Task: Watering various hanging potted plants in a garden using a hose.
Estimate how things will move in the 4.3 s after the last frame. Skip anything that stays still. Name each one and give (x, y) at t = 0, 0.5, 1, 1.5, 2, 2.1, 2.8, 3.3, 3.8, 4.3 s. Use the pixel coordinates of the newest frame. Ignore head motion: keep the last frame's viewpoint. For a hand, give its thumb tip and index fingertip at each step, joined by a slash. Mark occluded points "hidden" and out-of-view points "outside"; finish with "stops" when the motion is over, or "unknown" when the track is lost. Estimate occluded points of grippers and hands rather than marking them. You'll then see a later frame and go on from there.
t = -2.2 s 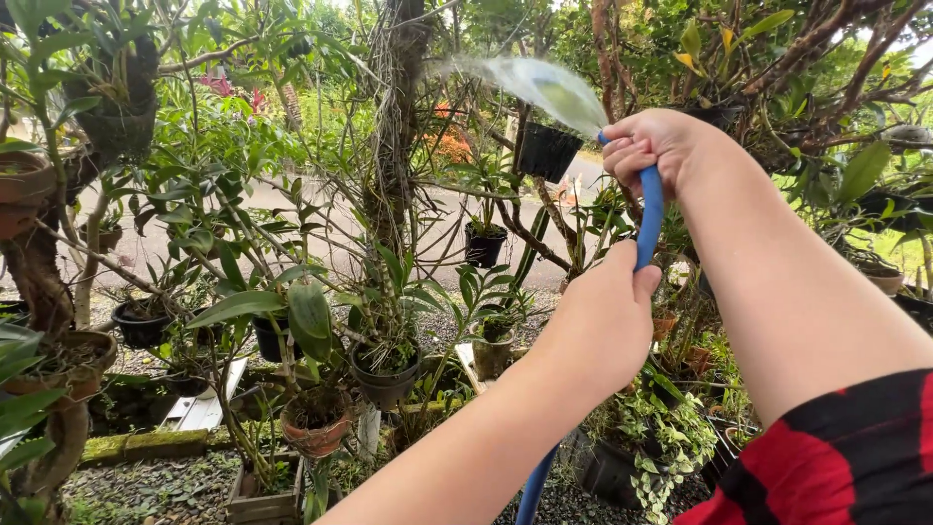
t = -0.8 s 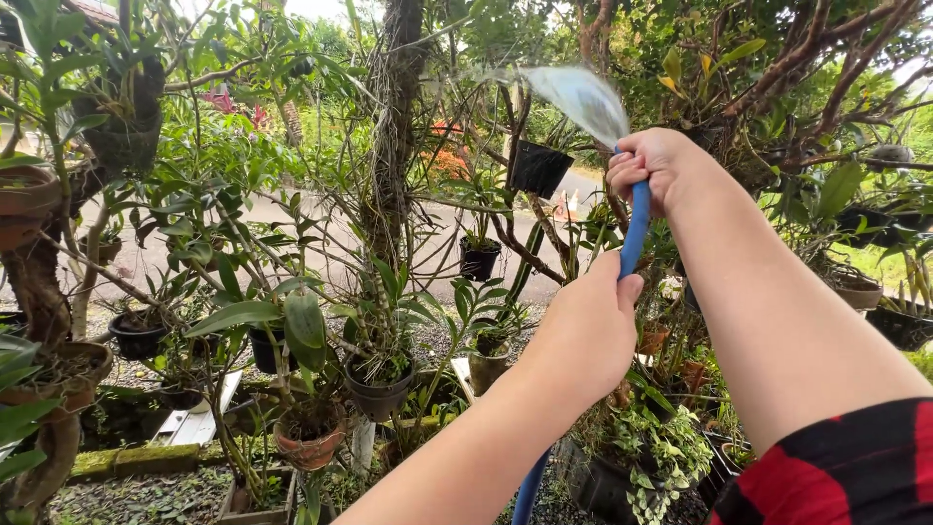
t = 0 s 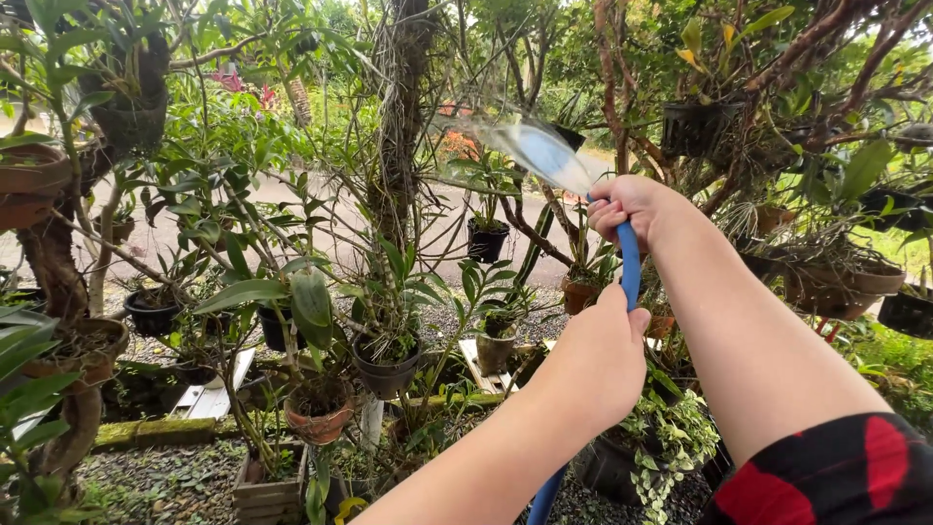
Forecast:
blue garden hose: (630, 262) (621, 251) (608, 261) (542, 333) (470, 294) (451, 270) (260, 120) outside (40, 94) (109, 68)
left hand: (634, 307)/(624, 311) (637, 304)/(619, 297) (630, 315)/(611, 311) (558, 371)/(550, 378) (454, 337)/(453, 332) (426, 317)/(429, 312) (68, 144)/(145, 155) outside outside outside/(37, 81)
right hand: (590, 195)/(599, 202) (578, 170)/(589, 180) (570, 187)/(580, 196) (515, 280)/(524, 286) (480, 216)/(479, 222) (468, 188)/(467, 193) (350, 41)/(349, 44) (67, 34)/(110, 42) (144, 39)/(180, 46) (181, 20)/(197, 22)

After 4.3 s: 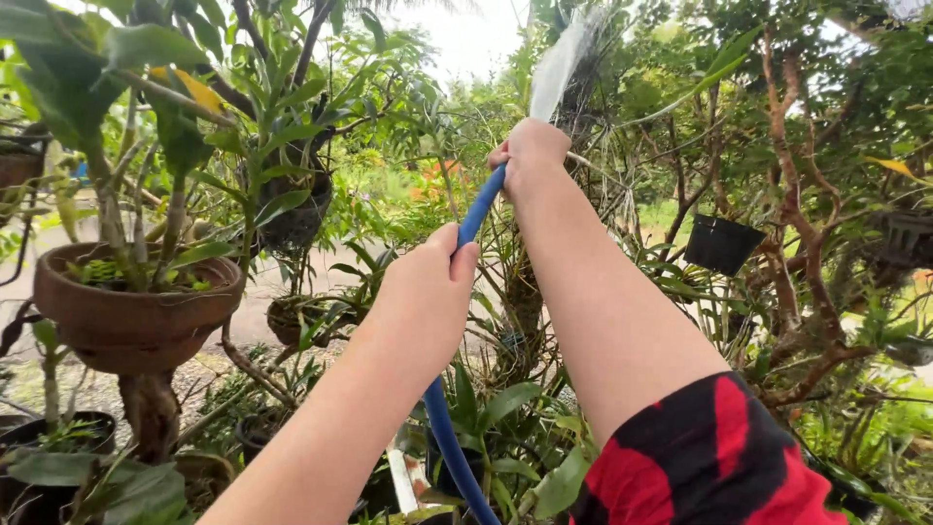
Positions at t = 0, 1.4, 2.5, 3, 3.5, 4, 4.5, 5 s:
blue garden hose: (481, 206) (486, 266) (501, 254) (454, 319) (366, 317) (382, 384) (403, 431) outside
left hand: (471, 244)/(462, 239) (370, 311)/(398, 321) (323, 325)/(394, 302) (313, 382)/(382, 355) (236, 389)/(303, 344) (263, 446)/(300, 425) (291, 504)/(346, 467) outside
right hand: (520, 140)/(523, 140) (541, 184)/(523, 186) (580, 149)/(594, 147) (503, 230)/(516, 233) (411, 224)/(405, 228) (436, 295)/(430, 303) (456, 333)/(455, 336) (485, 424)/(481, 425)

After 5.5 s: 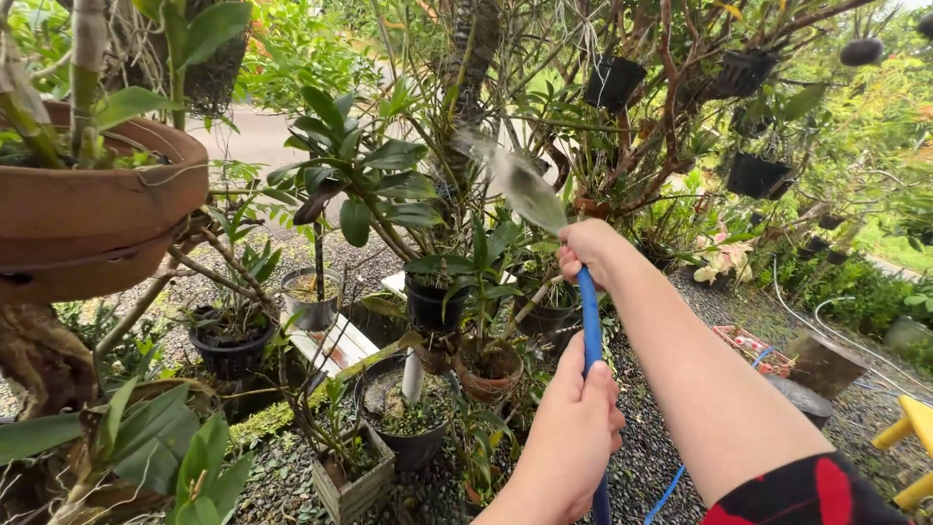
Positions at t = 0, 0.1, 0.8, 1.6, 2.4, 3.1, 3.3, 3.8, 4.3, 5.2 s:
blue garden hose: (590, 318) (603, 332) (784, 283) outside outside (691, 437) (634, 443) (549, 414) (483, 391) (532, 479)
left hand: (603, 365)/(619, 332) (619, 378)/(633, 345) (834, 364)/(792, 305) outside outside (774, 506)/(749, 455) (700, 505)/(673, 456) (586, 462)/(573, 424) (496, 426)/(486, 399) (536, 507)/(532, 479)
right hand: (563, 240)/(555, 243) (565, 260)/(556, 265) (745, 152)/(718, 156) (899, 167)/(855, 166) (853, 251)/(820, 252) (616, 347)/(614, 353) (571, 355)/(577, 362) (512, 335)/(515, 342) (468, 319)/(463, 320) (520, 408)/(524, 417)

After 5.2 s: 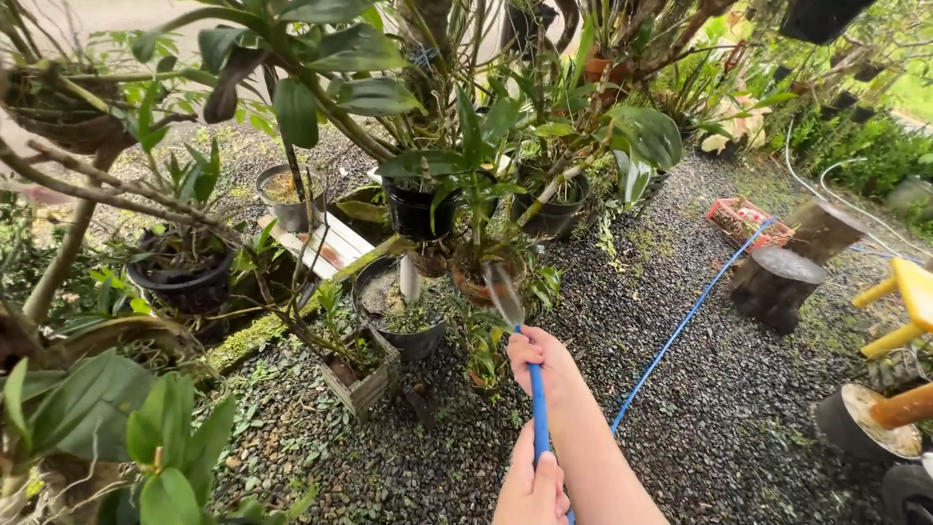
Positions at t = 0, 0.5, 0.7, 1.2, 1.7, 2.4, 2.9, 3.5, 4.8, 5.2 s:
blue garden hose: (539, 410) (618, 375) (652, 351) (749, 327) (798, 331) (806, 307) (810, 305) (804, 330) (623, 397) (481, 443)
left hand: (547, 451)/(541, 415) (636, 425)/(619, 384) (694, 398)/(676, 356) (832, 376)/(814, 337) (887, 376)/(849, 330) (891, 353)/(848, 314) (892, 352)/(849, 312) (894, 375)/(844, 325) (688, 445)/(648, 400) (504, 497)/(480, 463)
right hand: (523, 329)/(528, 339) (598, 277)/(603, 287) (619, 258)/(629, 270) (677, 247)/(689, 255) (715, 249)/(709, 251) (737, 224)/(757, 236) (741, 225)/(758, 235) (714, 255)/(725, 261) (559, 323)/(572, 330) (475, 357)/(467, 348)

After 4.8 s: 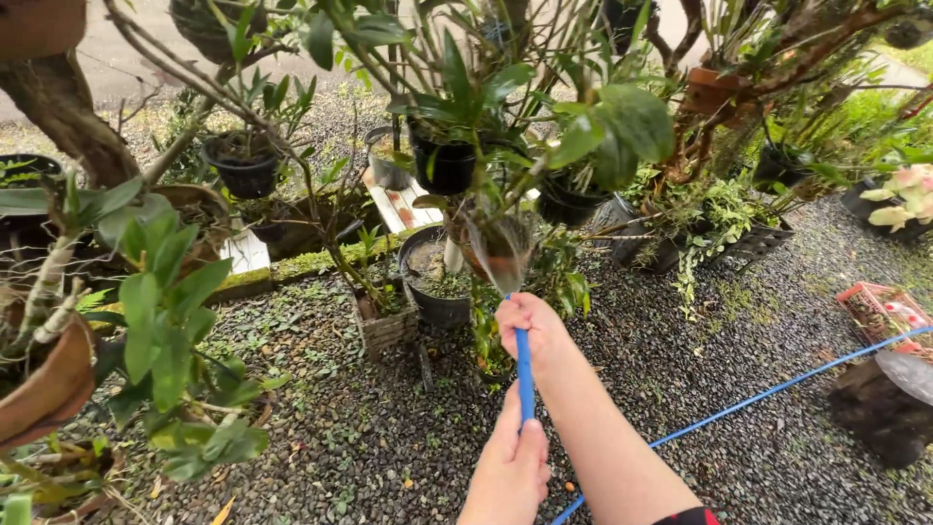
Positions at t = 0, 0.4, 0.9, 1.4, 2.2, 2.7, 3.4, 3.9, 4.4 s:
blue garden hose: (525, 373) (370, 356) (324, 333) (416, 430) (512, 461) (601, 442) (631, 432) (631, 443) (635, 450)
left hand: (532, 419)/(525, 372) (344, 389)/(353, 364) (281, 362)/(303, 339) (375, 441)/(398, 423) (499, 497)/(507, 464) (615, 474)/(609, 441) (661, 460)/(644, 430) (654, 465)/(648, 438) (651, 475)/(645, 446)
right hand: (513, 296)/(518, 304) (410, 291)/(408, 281) (373, 271)/(374, 263) (456, 396)/(454, 395) (516, 377)/(515, 385) (586, 367)/(596, 379) (604, 365)/(616, 375) (616, 392)/(616, 392) (624, 395)/(630, 399)

